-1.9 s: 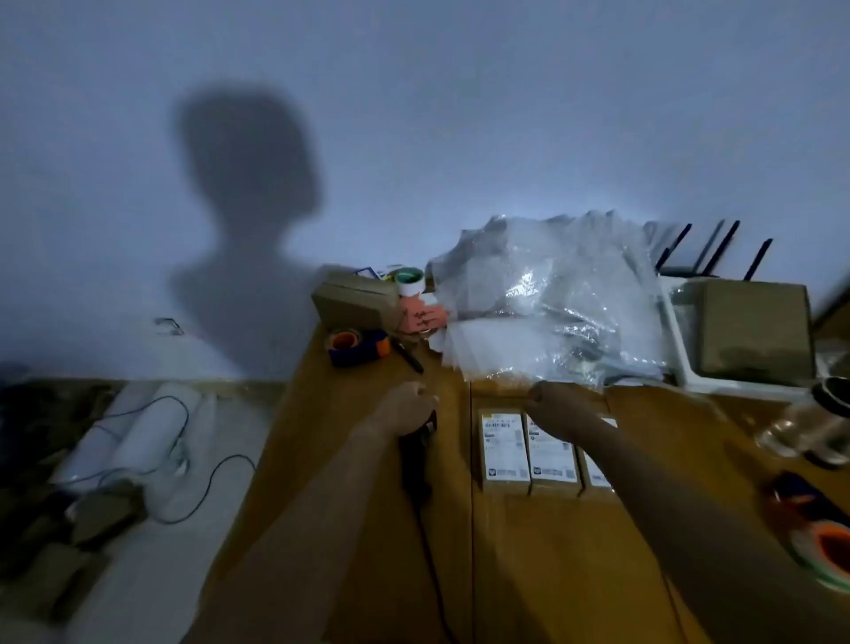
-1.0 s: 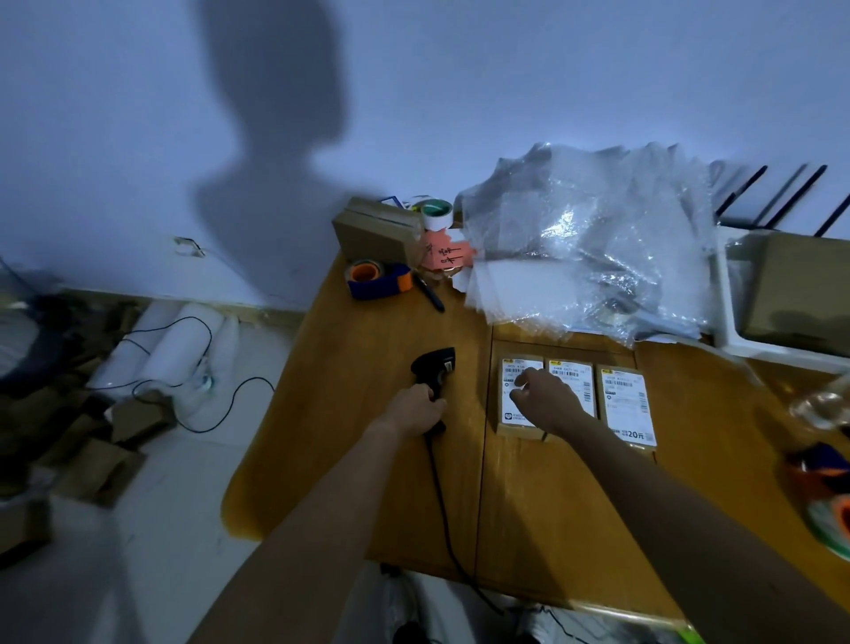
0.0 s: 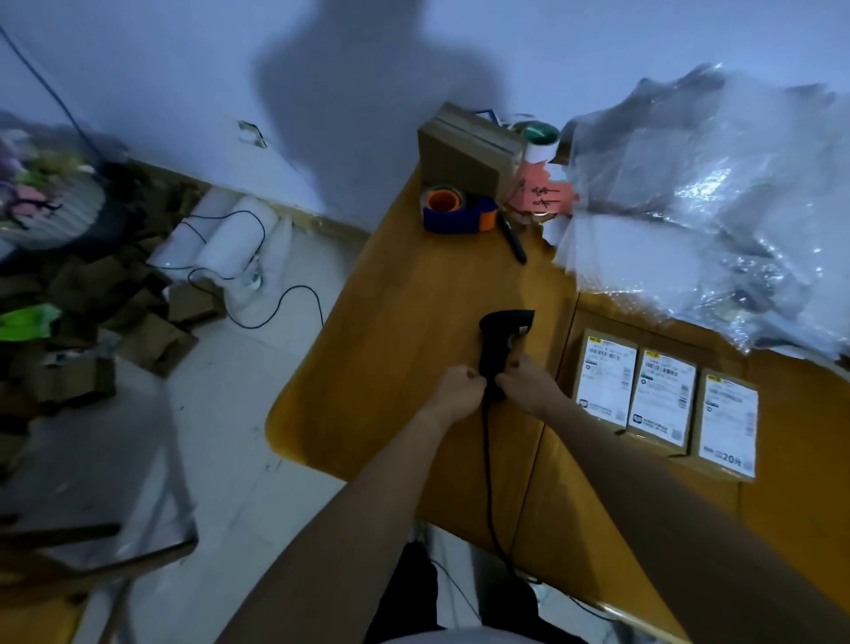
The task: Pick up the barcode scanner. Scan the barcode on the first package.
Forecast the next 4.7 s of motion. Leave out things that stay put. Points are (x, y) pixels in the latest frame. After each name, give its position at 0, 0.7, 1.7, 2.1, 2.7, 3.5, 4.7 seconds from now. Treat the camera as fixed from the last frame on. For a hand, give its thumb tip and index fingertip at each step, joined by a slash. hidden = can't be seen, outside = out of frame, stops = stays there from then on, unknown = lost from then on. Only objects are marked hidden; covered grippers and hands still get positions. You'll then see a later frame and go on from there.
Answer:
black barcode scanner: (497, 345) (500, 364) (510, 371) (510, 384) (519, 382) (547, 377) (510, 419)
small labeled cardboard box: (604, 381) (604, 381) (604, 381) (604, 381) (604, 381) (604, 381) (568, 417)
left hand: (481, 378)/(483, 386) (482, 395)/(481, 399) (536, 392)/(534, 397) (542, 411)/(539, 415) (548, 408)/(541, 403) (571, 395)/(563, 389) (531, 440)/(531, 438)
right hand: (497, 375)/(507, 366) (499, 384)/(501, 397) (529, 416)/(516, 403) (584, 422)/(581, 420) (605, 431)/(619, 410) (609, 415)/(620, 398) (580, 454)/(574, 444)

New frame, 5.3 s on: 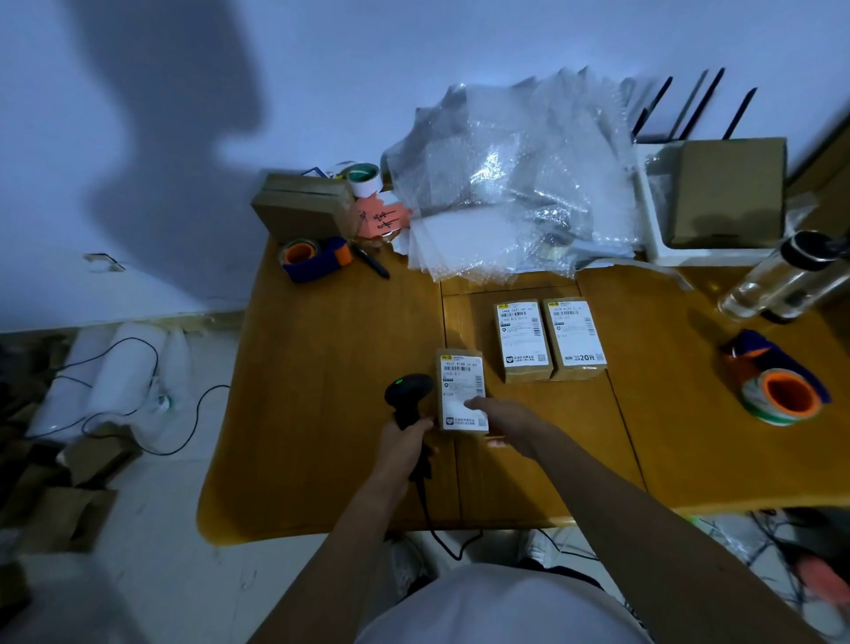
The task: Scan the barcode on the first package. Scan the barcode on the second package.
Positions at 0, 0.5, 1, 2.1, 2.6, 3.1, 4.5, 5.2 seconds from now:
black barcode scanner: (408, 409) (399, 414) (397, 407) (434, 350) (446, 362) (449, 365) (414, 354) (385, 352)
small labeled cardboard box: (462, 392) (455, 401) (452, 390) (521, 333) (523, 343) (521, 345) (483, 336) (455, 339)
left hand: (432, 419)/(429, 416) (422, 423)/(418, 420) (420, 415)/(415, 414) (464, 361)/(459, 369) (473, 373)/(468, 388) (482, 376)/(475, 395) (446, 361)/(442, 374) (416, 354)/(413, 369)
right hand: (467, 405)/(468, 410) (464, 418)/(465, 423) (458, 404)/(463, 417) (503, 358)/(519, 336) (506, 366)/(519, 340) (503, 366)/(516, 343) (482, 363)/(484, 359) (458, 362)/(462, 366)

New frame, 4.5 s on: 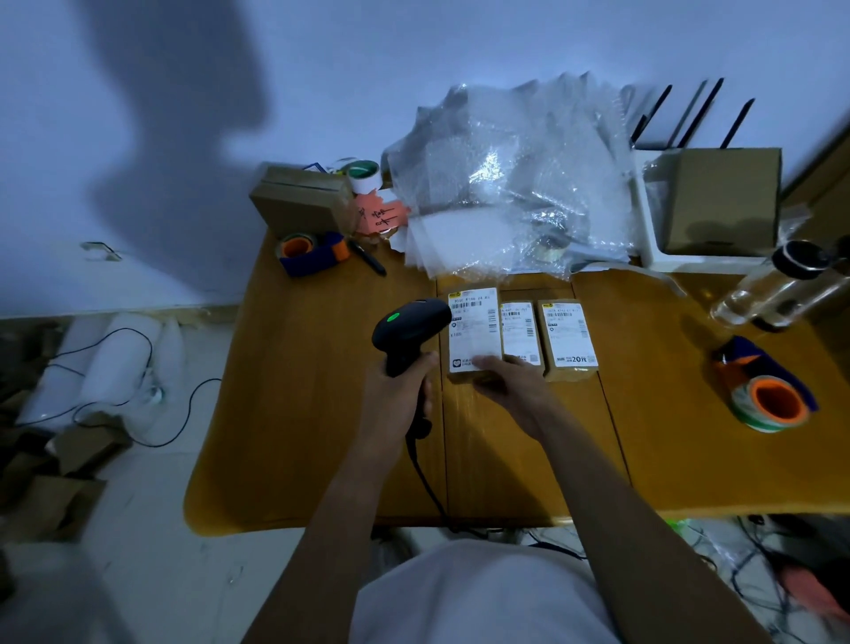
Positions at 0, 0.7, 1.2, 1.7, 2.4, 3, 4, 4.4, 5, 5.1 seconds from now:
black barcode scanner: (405, 348) (377, 345) (378, 348) (385, 349) (400, 353) (398, 355) (401, 355) (399, 358) (409, 365) (410, 366)
small labeled cardboard box: (474, 332) (445, 332) (458, 327) (460, 336) (466, 344) stops
small labeled cardboard box: (521, 335) (521, 335) (521, 335) (521, 335) (521, 335) (521, 335) (512, 334) (509, 340) (515, 358) (518, 359)
left hand: (436, 355)/(432, 368) (407, 348)/(404, 362) (407, 352)/(404, 364) (416, 353)/(411, 372) (430, 359)/(426, 372) (429, 361)/(425, 372) (431, 362)/(426, 376) (430, 366)/(424, 378) (442, 373)/(437, 389) (444, 373)/(437, 393)
right hand: (473, 360)/(476, 356) (450, 359)/(455, 364) (460, 357)/(464, 365) (464, 368)/(463, 381) (511, 348)/(517, 347) (502, 360)/(546, 333) (498, 360)/(546, 343) (491, 366)/(543, 355) (500, 394)/(522, 384) (504, 392)/(526, 380)

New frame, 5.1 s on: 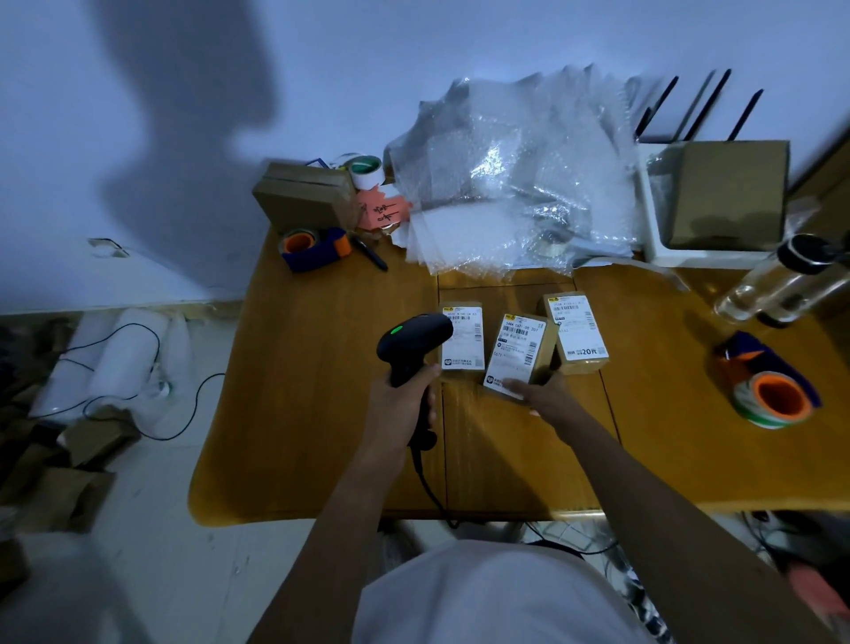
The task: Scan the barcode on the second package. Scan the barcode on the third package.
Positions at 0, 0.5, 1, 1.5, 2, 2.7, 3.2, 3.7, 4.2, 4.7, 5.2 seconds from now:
black barcode scanner: (408, 360) (425, 356) (434, 359) (434, 371) (436, 375) (433, 373) (427, 379) (414, 378) (412, 375) (431, 368) (445, 360)
small labeled cardboard box: (518, 355) (526, 330) (519, 328) (515, 346) (516, 354) (522, 342) (515, 340) (511, 341) (509, 338) stops
left hand: (441, 367)/(434, 387) (457, 367)/(452, 376) (464, 373)/(458, 387) (462, 383)/(455, 394) (462, 390)/(456, 403) (463, 390)/(455, 402) (459, 396)/(451, 407) (448, 387)/(440, 401) (446, 386)/(440, 399) (463, 379)/(455, 390) (478, 371)/(470, 386)
right hand: (504, 387)/(526, 375) (515, 360)/(537, 344) (514, 359)/(529, 341) (510, 375)/(533, 355) (510, 387)/(530, 368) (523, 375)/(533, 360) (525, 364)/(523, 361) (518, 360)/(519, 366) (517, 362)/(518, 375) (526, 360)/(537, 361) (580, 356)/(596, 345)

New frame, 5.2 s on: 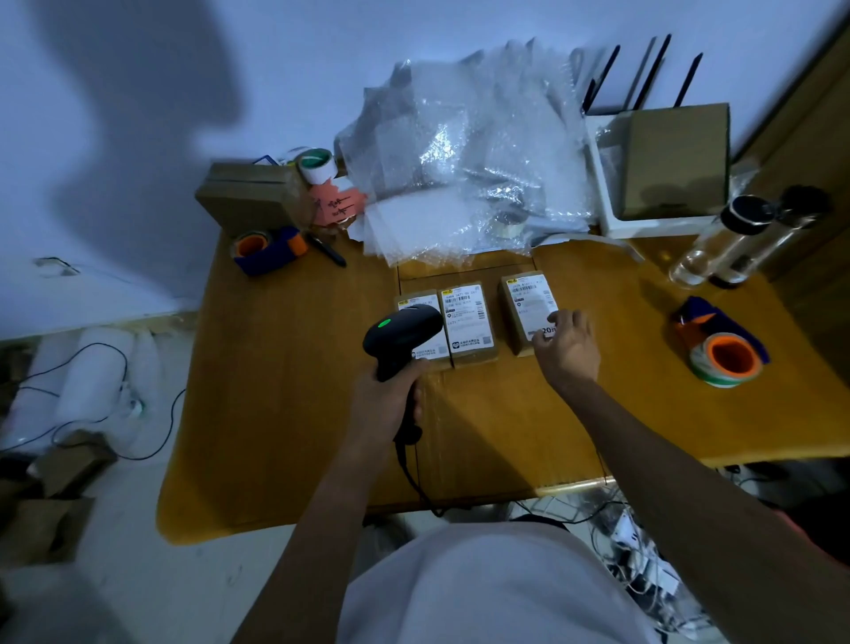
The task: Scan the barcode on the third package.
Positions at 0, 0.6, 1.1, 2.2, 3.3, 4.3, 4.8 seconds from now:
black barcode scanner: (396, 355) (398, 362) (399, 375) (380, 365) (328, 372) (330, 371) (341, 362)
small labeled cardboard box: (531, 308) (530, 309) (527, 308) (487, 321) (444, 333) (448, 335) (487, 308)
left hand: (430, 362)/(422, 378) (431, 373)/(425, 387) (431, 387)/(424, 397) (414, 375)/(409, 391) (360, 375)/(359, 395) (363, 377)/(361, 401) (372, 365)/(374, 386)
right hand: (540, 335)/(554, 323) (516, 339)/(567, 325) (507, 343)/(555, 336) (489, 367)/(494, 343) (442, 363)/(456, 336) (444, 364)/(457, 340) (476, 343)/(500, 335)

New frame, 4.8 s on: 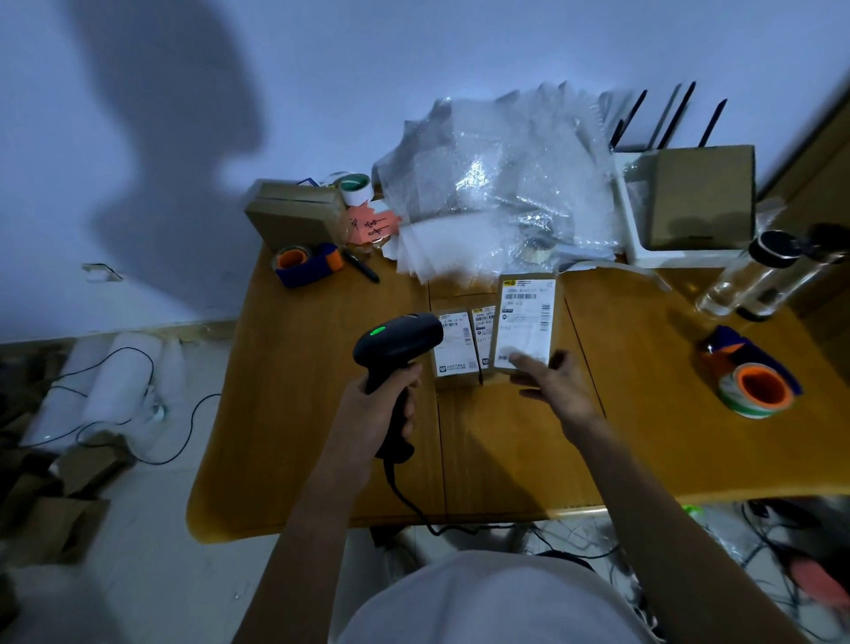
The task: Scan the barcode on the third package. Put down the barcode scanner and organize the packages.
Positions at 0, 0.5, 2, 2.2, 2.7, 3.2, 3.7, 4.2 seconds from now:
small labeled cardboard box: (525, 323) (570, 324) (545, 332) stops
right hand: (510, 356)/(532, 352) (563, 339)/(572, 351) (552, 349)/(561, 354) (551, 350)/(560, 353) (553, 350)/(570, 349) (547, 335)/(572, 335) (540, 363)/(574, 355) (535, 367)/(563, 362)

